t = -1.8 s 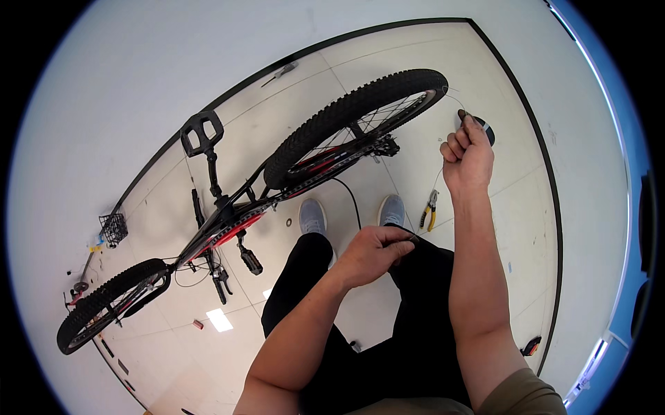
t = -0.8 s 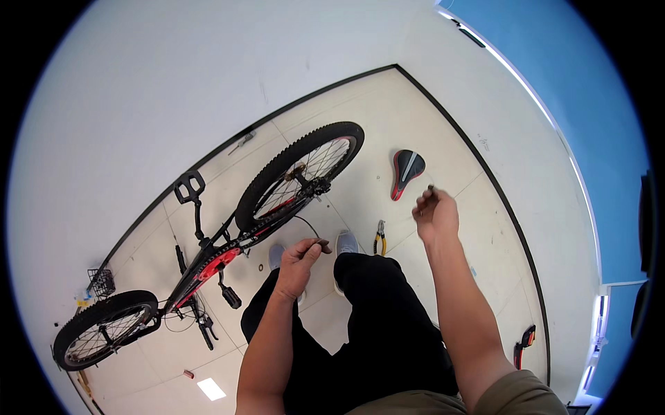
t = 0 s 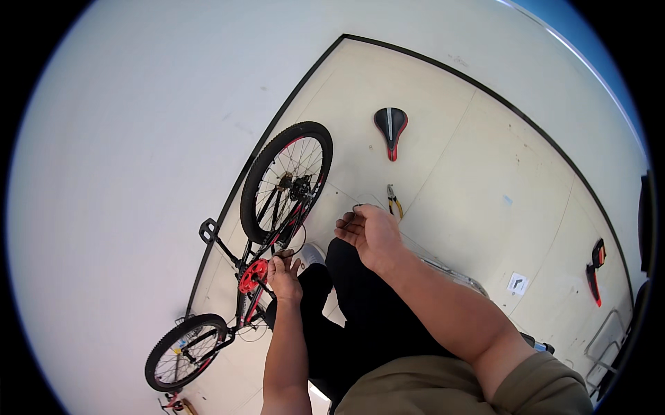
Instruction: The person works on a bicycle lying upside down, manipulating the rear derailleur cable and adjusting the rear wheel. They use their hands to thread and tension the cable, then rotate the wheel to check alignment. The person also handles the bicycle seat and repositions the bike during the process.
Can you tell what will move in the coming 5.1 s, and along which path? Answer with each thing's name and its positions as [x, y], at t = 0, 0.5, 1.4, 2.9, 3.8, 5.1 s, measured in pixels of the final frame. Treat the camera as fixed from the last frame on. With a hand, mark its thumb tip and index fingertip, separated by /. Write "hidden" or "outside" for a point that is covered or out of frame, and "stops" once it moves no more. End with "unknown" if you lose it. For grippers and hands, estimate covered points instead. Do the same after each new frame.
derailleur cable with black housing: [294, 252] [300, 244] [290, 255] [298, 255] [299, 219] [313, 175]
left hand: [275, 256]/[282, 253] [272, 248]/[280, 245] [271, 250]/[285, 249] [293, 258]/[299, 254] [292, 226]/[301, 224] [327, 229]/[335, 229]
right hand: [358, 209]/[354, 209] [328, 229]/[322, 225] [308, 261]/[304, 256] [333, 231]/[330, 228] [315, 180]/[315, 181] [313, 178]/[314, 179]

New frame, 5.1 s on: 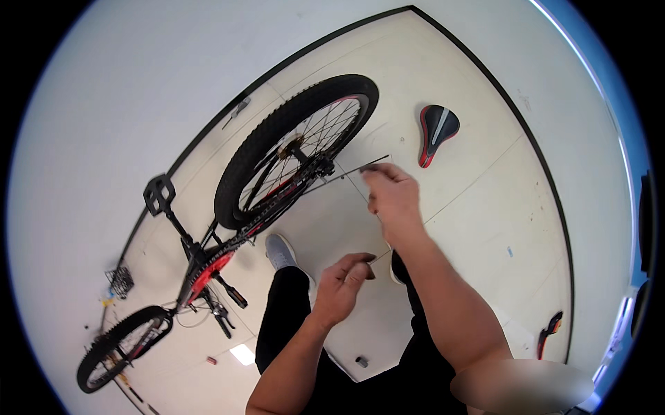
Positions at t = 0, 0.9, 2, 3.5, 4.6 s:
derailleur cable with black housing: [364, 167] [374, 181] [372, 181] [319, 193] [321, 192]
left hand: [366, 263]/[369, 258] [304, 197]/[316, 200] [303, 201]/[305, 211] [308, 207]/[319, 208] [310, 207]/[320, 209]
right hand: [366, 173]/[363, 174] [329, 227]/[327, 230] [318, 228]/[316, 220] [324, 223]/[323, 217] [325, 222]/[326, 216]

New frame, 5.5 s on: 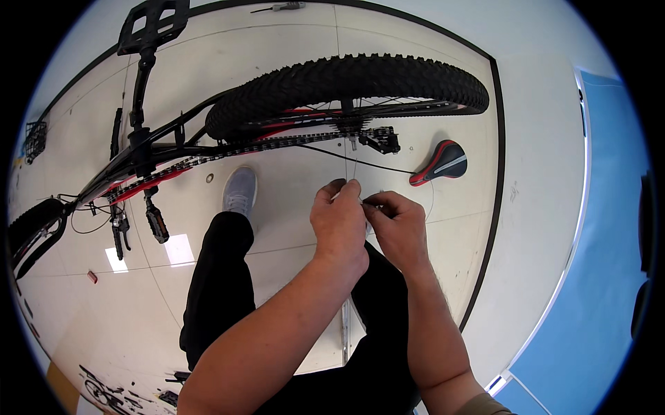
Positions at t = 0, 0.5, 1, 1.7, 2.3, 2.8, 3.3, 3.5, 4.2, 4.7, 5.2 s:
derailleur cable with black housing: [384, 168] [413, 172] [409, 182] [403, 176] [406, 175] [402, 174] [406, 177] [422, 179] [415, 166] [418, 164] [413, 152]
left hand: [354, 183]/[352, 184] [347, 174]/[341, 171] [342, 163]/[356, 172] [353, 149]/[364, 163] [355, 150]/[368, 161] [351, 145]/[364, 159] [379, 158]/[395, 171] [370, 157]/[385, 168] [358, 170]/[353, 171] [354, 169]/[349, 169] [340, 160]/[346, 164]
right hand: [371, 207]/[368, 202] [374, 195]/[369, 190] [361, 209]/[361, 203] [368, 180]/[374, 182] [371, 178]/[378, 182] [364, 174]/[370, 179] [335, 172]/[326, 177] [391, 193]/[385, 192] [386, 196]/[379, 191] [389, 170]/[381, 165] [384, 147]/[376, 135]

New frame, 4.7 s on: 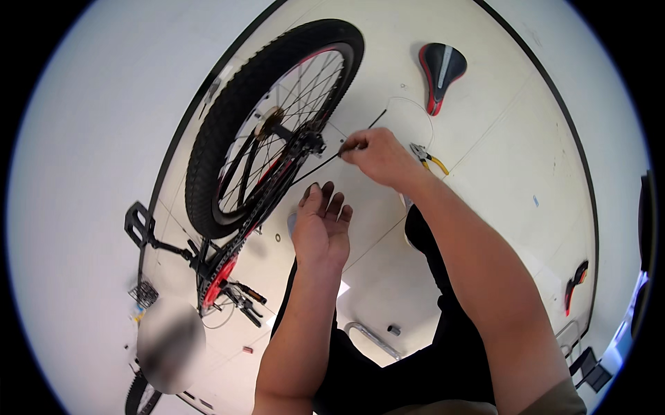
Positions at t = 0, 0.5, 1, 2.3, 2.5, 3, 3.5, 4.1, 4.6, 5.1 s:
derailleur cable with black housing: [372, 123] [377, 107] [373, 108] [373, 107] [374, 107] [375, 107] [376, 107] [373, 107] stops
left hand: [312, 188]/[316, 186] [301, 189]/[309, 186] [298, 190]/[307, 186] [293, 189]/[303, 185] stops
right hand: [346, 157]/[344, 155] [346, 130]/[334, 127] [336, 131]/[328, 131] [338, 129]/[329, 131] [338, 130]/[330, 130] [339, 131]/[325, 127] [337, 129]/[328, 129] [331, 128]/[322, 126] [320, 131]/[317, 130] [323, 131]/[319, 131]

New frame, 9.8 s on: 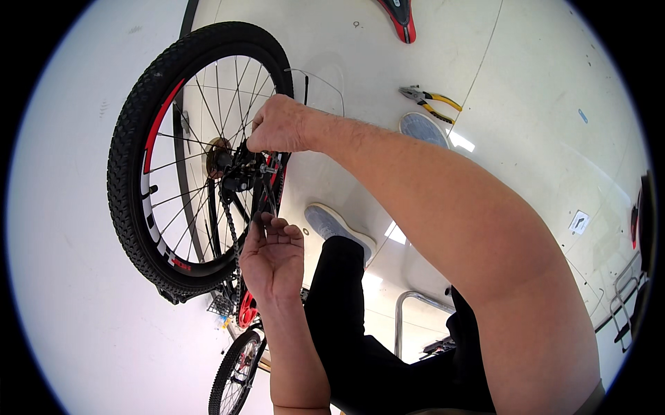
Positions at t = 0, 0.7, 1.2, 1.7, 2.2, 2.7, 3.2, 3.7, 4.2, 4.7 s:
derailleur cable with black housing: [306, 85] [307, 84] [306, 85] [306, 85] [305, 87] [284, 141] [197, 245] [167, 243] [221, 160] [230, 148]
left hand: [252, 224]/[257, 215] [250, 225]/[256, 217] [250, 225]/[255, 217] [250, 226]/[254, 218] [254, 231]/[264, 220] [354, 234]/[332, 212] [305, 229]/[275, 203] [371, 210]/[315, 158] [322, 191]/[297, 166] [307, 205]/[297, 170]
right hand: [260, 148]/[265, 147] [265, 146]/[267, 145] [265, 146]/[268, 147] [264, 147]/[268, 147] [263, 147]/[268, 143] [267, 114]/[276, 114] [188, 240]/[200, 230] [206, 337]/[195, 334] [202, 301]/[200, 293] [206, 296]/[196, 286]

